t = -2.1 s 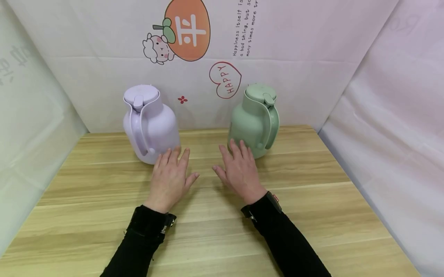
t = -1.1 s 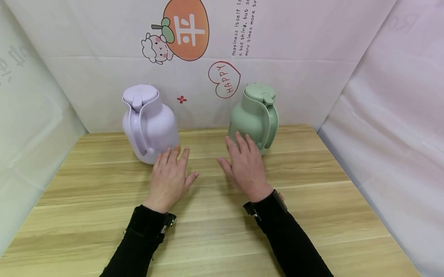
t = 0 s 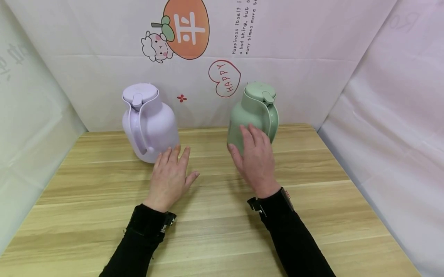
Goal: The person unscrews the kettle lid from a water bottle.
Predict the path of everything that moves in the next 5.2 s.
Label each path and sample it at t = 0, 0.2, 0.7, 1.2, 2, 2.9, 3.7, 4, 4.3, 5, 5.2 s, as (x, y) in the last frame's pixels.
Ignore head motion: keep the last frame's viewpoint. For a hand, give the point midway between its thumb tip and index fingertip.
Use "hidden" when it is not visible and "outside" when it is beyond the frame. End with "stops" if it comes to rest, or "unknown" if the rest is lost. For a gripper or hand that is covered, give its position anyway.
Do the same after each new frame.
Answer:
right hand: (241, 136) (243, 135) (249, 133) (258, 130) (271, 126) (277, 126) (269, 127) (266, 127) (263, 128) (258, 132) (257, 133)

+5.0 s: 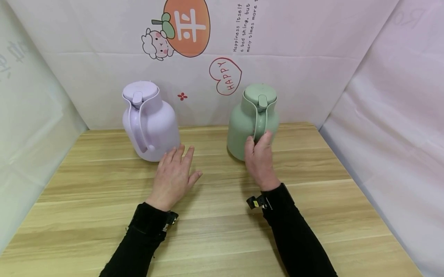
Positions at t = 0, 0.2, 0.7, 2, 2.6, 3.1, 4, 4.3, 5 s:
green thermos kettle: (253, 125) (252, 126) (249, 128) (241, 131) (238, 132) (234, 133) (231, 134) stops
green kettle lid: (260, 94) (258, 95) (255, 96) (244, 99) (242, 100) (236, 102) (233, 103) stops
left hand: (201, 160) (201, 160) (203, 160) (214, 139) (217, 133) stops
right hand: (259, 131) (258, 132) (254, 136) (245, 139) (243, 139) (239, 142) (237, 144) stops

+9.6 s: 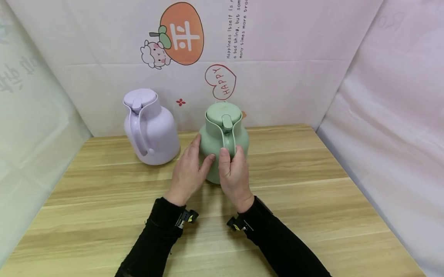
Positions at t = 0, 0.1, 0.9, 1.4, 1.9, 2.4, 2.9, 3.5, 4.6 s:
green kettle lid: (223, 114) (223, 114) (223, 114) (231, 114) (229, 117) (229, 117) (229, 118) (231, 117) (234, 115)

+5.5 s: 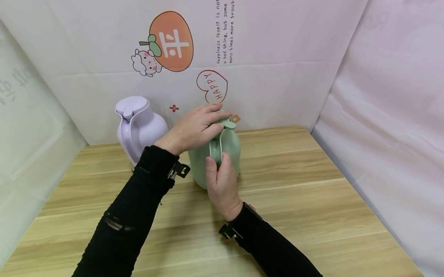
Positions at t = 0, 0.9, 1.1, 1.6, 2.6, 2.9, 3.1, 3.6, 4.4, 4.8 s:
left hand: (231, 118) (232, 119) (233, 117) (233, 117) (230, 116) (229, 115) (229, 115) (225, 111) (219, 113) (214, 122)

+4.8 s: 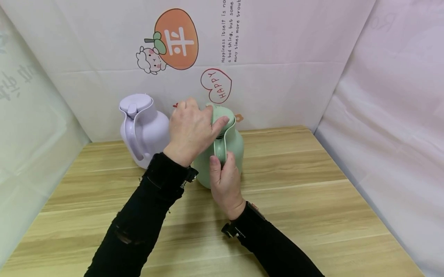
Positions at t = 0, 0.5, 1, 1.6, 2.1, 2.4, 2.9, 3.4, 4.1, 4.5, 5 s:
left hand: (219, 121) (225, 114) (232, 116) stops

